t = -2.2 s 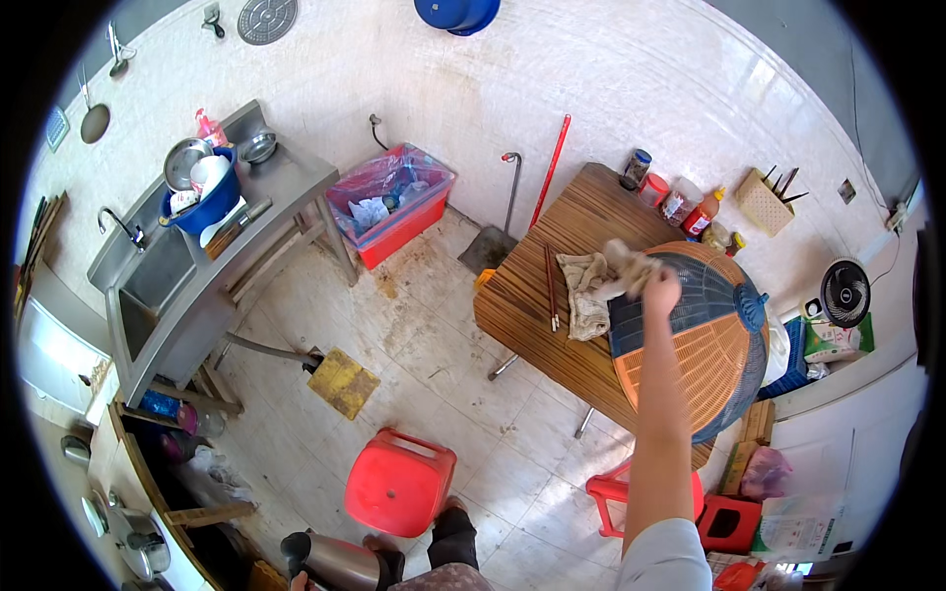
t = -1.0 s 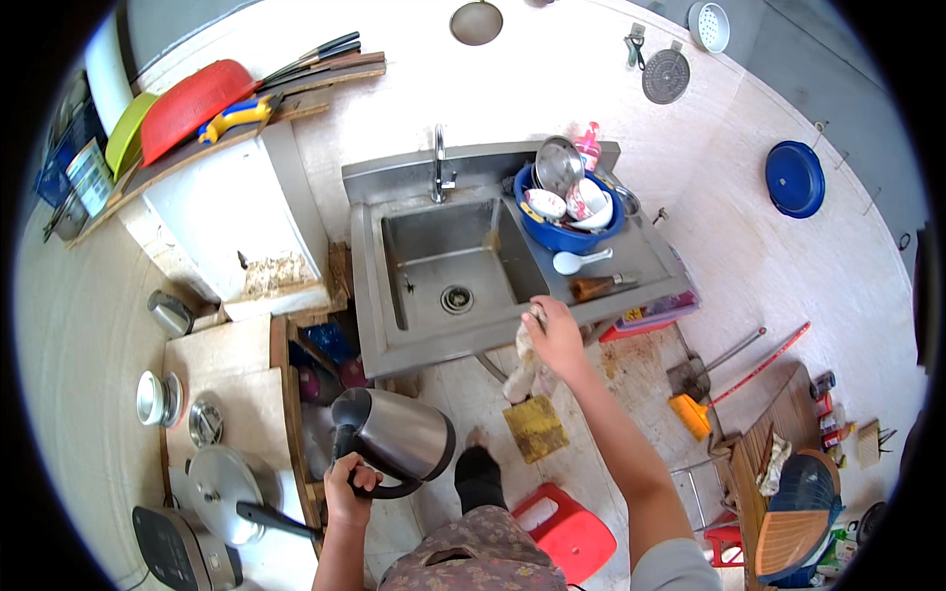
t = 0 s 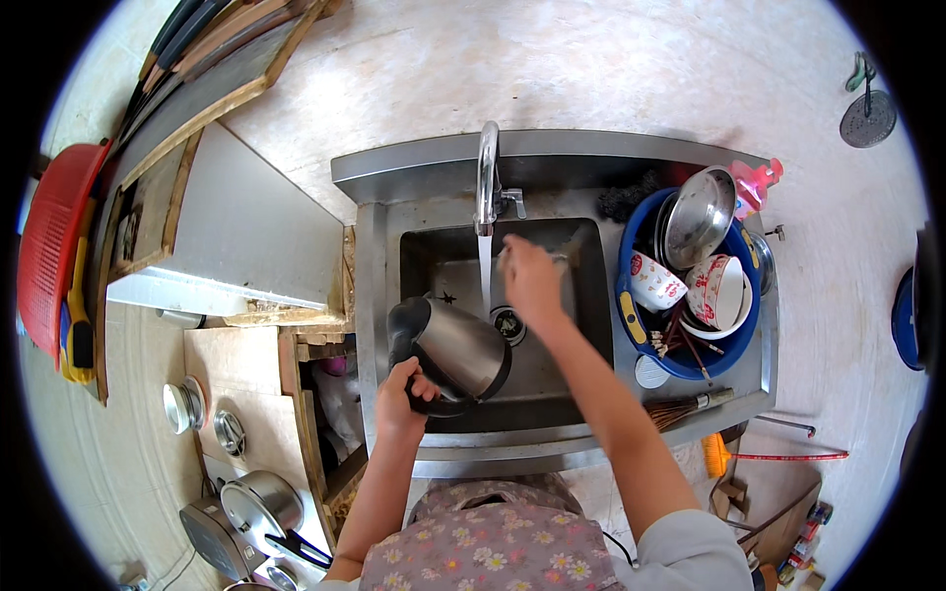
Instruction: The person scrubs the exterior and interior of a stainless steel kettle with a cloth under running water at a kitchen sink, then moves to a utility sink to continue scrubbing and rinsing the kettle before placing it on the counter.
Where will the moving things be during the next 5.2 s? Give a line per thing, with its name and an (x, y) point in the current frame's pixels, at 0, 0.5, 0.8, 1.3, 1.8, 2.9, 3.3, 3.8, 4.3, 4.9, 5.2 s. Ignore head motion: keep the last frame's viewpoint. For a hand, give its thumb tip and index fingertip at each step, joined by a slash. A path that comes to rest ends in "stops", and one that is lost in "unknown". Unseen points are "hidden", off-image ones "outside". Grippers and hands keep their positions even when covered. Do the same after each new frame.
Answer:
stainless steel kettle with black handle: (451, 352) (462, 347) (460, 340) (468, 336) (466, 322) (476, 345) (490, 335) (496, 343) (495, 341) (495, 348) (472, 347)
beige dishcloth: (553, 270) (526, 343) (507, 304) (515, 287) (563, 306) (539, 335) (531, 351) (546, 348) (542, 352) (559, 366) (544, 386)
left hand: (410, 360)/(414, 370) (434, 365)/(430, 380) (465, 359)/(463, 367) (493, 361)/(478, 362) (487, 358)/(475, 350) (500, 385)/(484, 376) (508, 369)/(490, 368) (523, 374)/(507, 373) (519, 378)/(502, 372) (509, 393)/(496, 382) (491, 409)/(481, 394)
right hand: (513, 261)/(510, 242) (474, 311)/(472, 307) (463, 329)/(452, 307) (495, 330)/(483, 314) (523, 309)/(522, 300) (529, 364)/(528, 360) (518, 366)/(519, 361) (535, 360)/(535, 355) (533, 371)/(532, 363) (551, 356)/(548, 347) (518, 340)/(507, 330)

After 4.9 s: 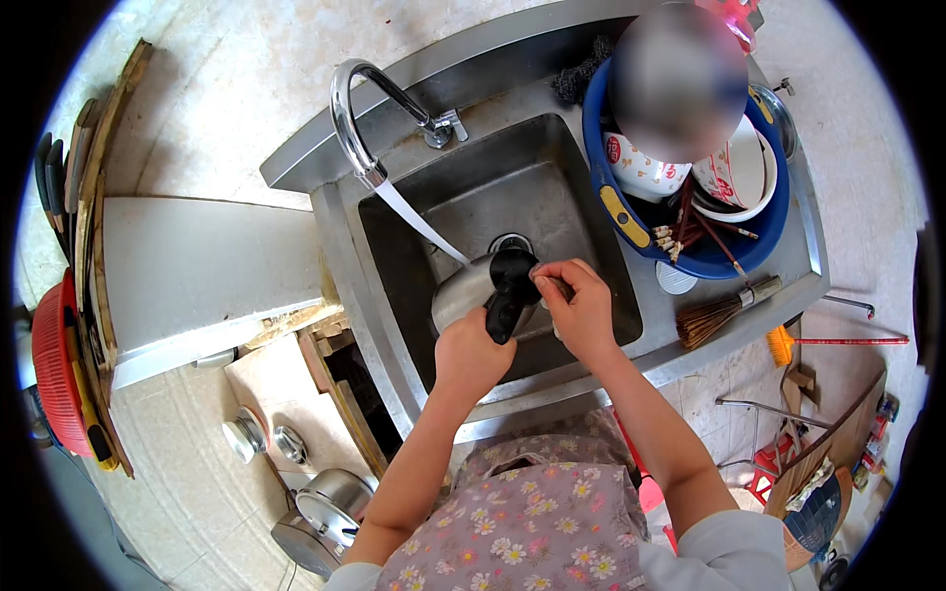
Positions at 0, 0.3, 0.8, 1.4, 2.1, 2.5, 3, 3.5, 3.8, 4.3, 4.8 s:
stainless steel kettle with black handle: (479, 291) (457, 296) (493, 319) (503, 321) (488, 306) (493, 279) (481, 314) (471, 302) (457, 299) (438, 324) (409, 320)
beige dishcloth: (553, 294) (547, 320) (459, 273) (486, 269) (488, 256) (539, 304) (568, 304) (560, 300) (525, 307) (486, 265) (505, 280)
left hand: (508, 337)/(491, 329) (497, 358)/(480, 345) (493, 385)/(487, 377) (493, 382)/(488, 376) (475, 387)/(469, 373) (475, 320)/(463, 317) (474, 316)/(472, 323) (409, 303)/(446, 323) (383, 321)/(414, 326) (376, 371)/(389, 379) (371, 384)/(374, 387)
right hand: (540, 285)/(534, 275) (501, 275)/(488, 266) (455, 266)/(451, 260) (446, 278)/(453, 271) (482, 245)/(468, 259) (542, 265)/(521, 259) (491, 267)/(490, 233) (522, 290)/(518, 266) (530, 280)/(534, 263) (485, 250)/(477, 238) (441, 272)/(435, 232)

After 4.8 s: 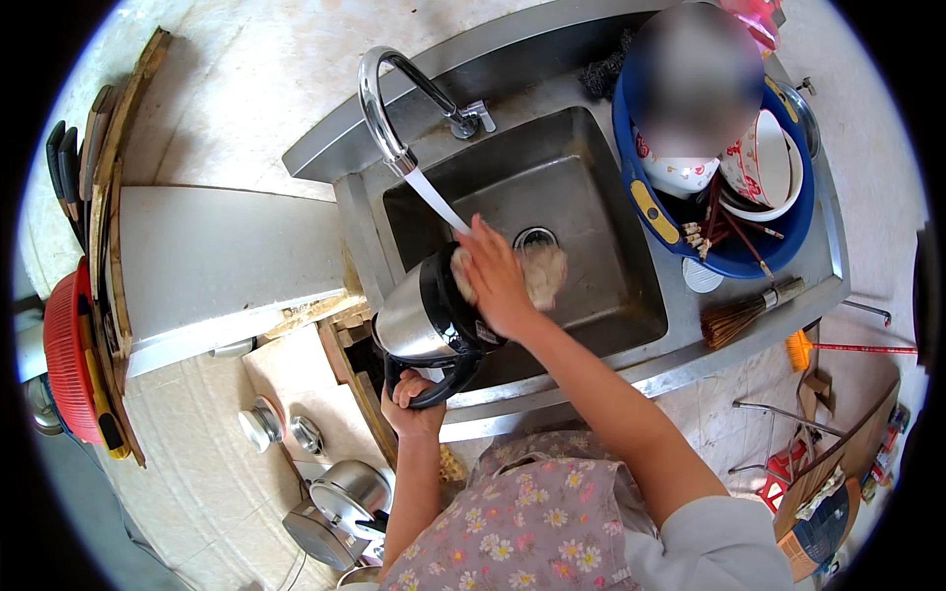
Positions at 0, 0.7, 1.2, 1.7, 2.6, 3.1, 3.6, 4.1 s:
stainless steel kettle with black handle: (433, 313) (444, 301) (473, 285) (468, 287) (479, 299) (486, 302) (474, 315) (478, 315)
beige dishcloth: (532, 275) (514, 301) (517, 353) (506, 367) (544, 258) (536, 255) (540, 241) (562, 271)
left hand: (393, 376)/(396, 380) (389, 363)/(409, 362) (424, 345)/(456, 349) (413, 333)/(455, 340) (440, 316)/(488, 336) (441, 311)/(491, 338) (477, 328)/(492, 354) (504, 333)/(501, 356)
right hand: (468, 265)/(463, 225) (512, 287)/(509, 267) (513, 313)/(504, 320) (489, 320)/(490, 327) (483, 274)/(485, 258) (508, 264)/(503, 254) (504, 306)/(498, 286) (528, 335)/(516, 331)

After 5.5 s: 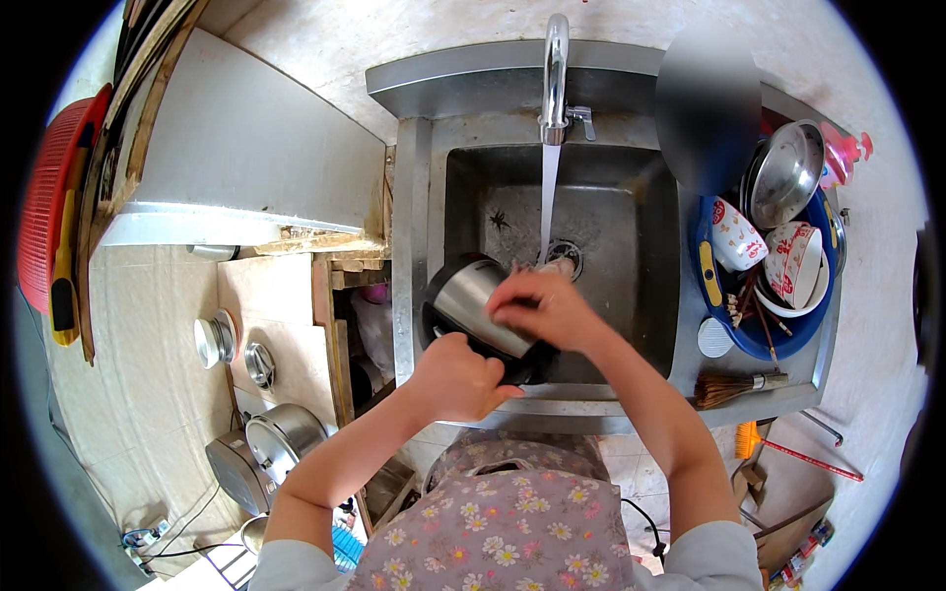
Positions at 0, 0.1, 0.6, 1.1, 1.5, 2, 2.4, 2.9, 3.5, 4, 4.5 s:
stainless steel kettle with black handle: (482, 312) (494, 331) (515, 350) (480, 345) (428, 335) (396, 247) (378, 268) (400, 263) (445, 253) (481, 265) (464, 265)
beige dishcloth: (550, 272) (541, 270) (559, 283) (521, 259) (521, 259) (514, 244) (517, 263) (579, 249) (605, 341) (868, 213) (879, 181)
left hand: (515, 398)/(474, 387) (529, 413)/(488, 398) (533, 418)/(493, 401) (415, 353)/(429, 379) (326, 349)/(371, 366) (292, 310)/(348, 305) (271, 333)/(325, 327) (269, 315)/(329, 315) (306, 280)/(362, 292) (336, 292)/(387, 317) (337, 310)/(370, 292)
right hand: (498, 316)/(495, 309) (479, 319)/(478, 318) (497, 293)/(494, 290) (559, 198)/(557, 200) (599, 104)/(590, 107) (520, 266)/(519, 236) (525, 287)/(529, 263) (597, 244)/(603, 221) (575, 279)/(583, 286) (849, 179)/(840, 181) (860, 131)/(832, 135)

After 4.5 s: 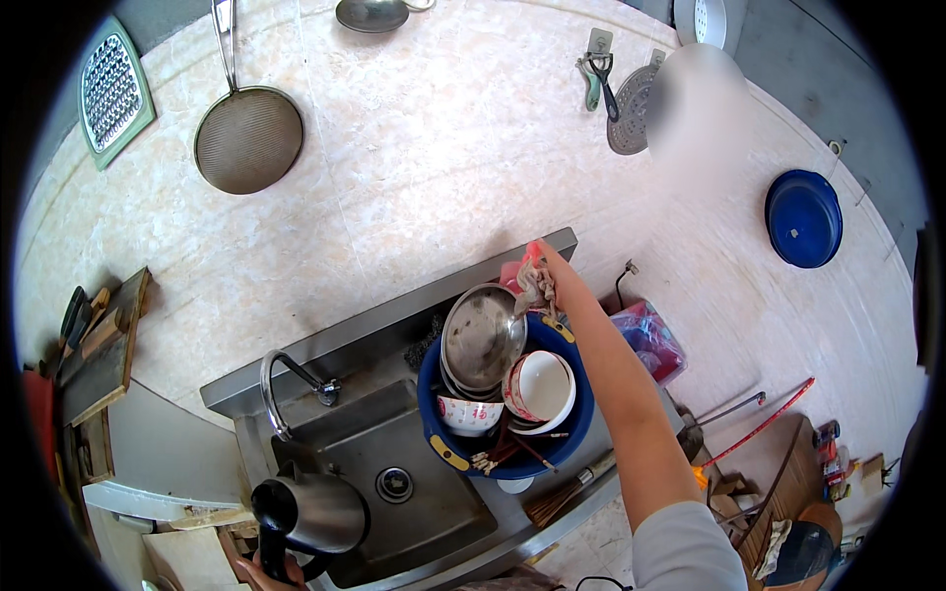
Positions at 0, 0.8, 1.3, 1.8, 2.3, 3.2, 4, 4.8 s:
stainless steel kettle with black handle: (310, 513) (314, 507) (329, 513) (311, 527) (310, 526) (337, 529) stops
beige dishcloth: (534, 287) (535, 289) (347, 476) (309, 513) (312, 522) (283, 536) (318, 530) (343, 541)
left hand: (241, 556)/(258, 543) (241, 556)/(279, 549) (249, 558)/(297, 561) (268, 568)/(313, 569) (273, 566)/(319, 572) (316, 584)/(333, 584) outside/(335, 588) (348, 581)/(358, 581)
right hand: (543, 236)/(522, 264) (549, 248)/(540, 272) (412, 418)/(416, 410) (346, 502)/(337, 489) (332, 516)/(323, 504) (362, 512)/(356, 488) (396, 539)/(372, 537) (381, 569)/(355, 564)

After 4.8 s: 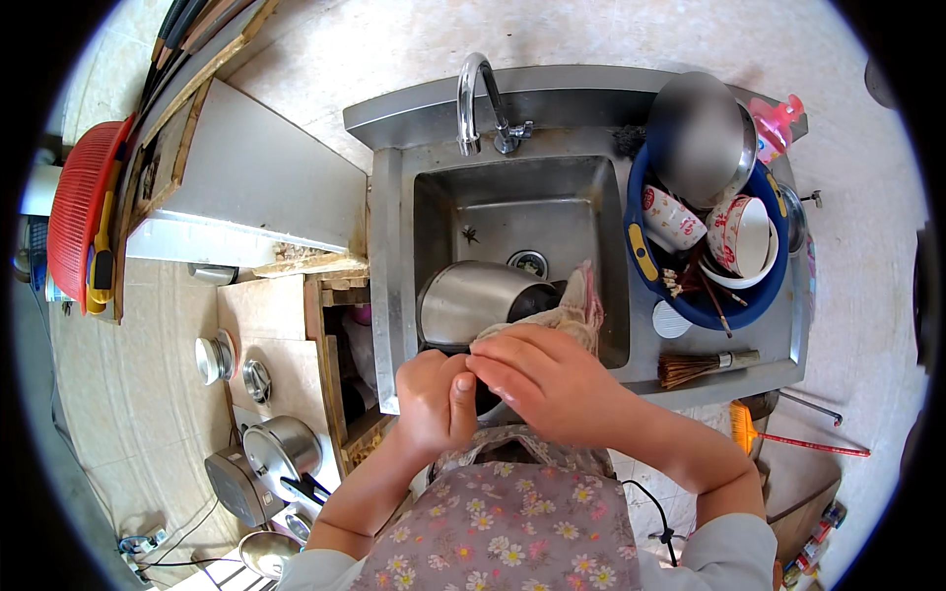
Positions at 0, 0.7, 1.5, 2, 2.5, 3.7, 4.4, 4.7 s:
stainless steel kettle with black handle: (480, 304) (519, 378) (513, 371) (485, 324) (501, 327) (478, 330) (474, 333) (479, 338)
beige dishcloth: (566, 312) (540, 295) (509, 305) (545, 318) (579, 288) (557, 307) (525, 314) (537, 363)
left hand: (469, 375)/(473, 375) (527, 445)/(498, 437) (508, 446)/(474, 432) (383, 345)/(406, 348) (398, 378)/(424, 369) (419, 411)/(409, 390) (478, 412)/(446, 390) (478, 402)/(454, 392)
right hand: (521, 369)/(493, 353) (503, 338)/(496, 332) (491, 288)/(481, 295) (560, 296)/(544, 273) (574, 302)/(568, 286) (565, 316)/(563, 302) (517, 327)/(518, 313) (529, 334)/(528, 334)

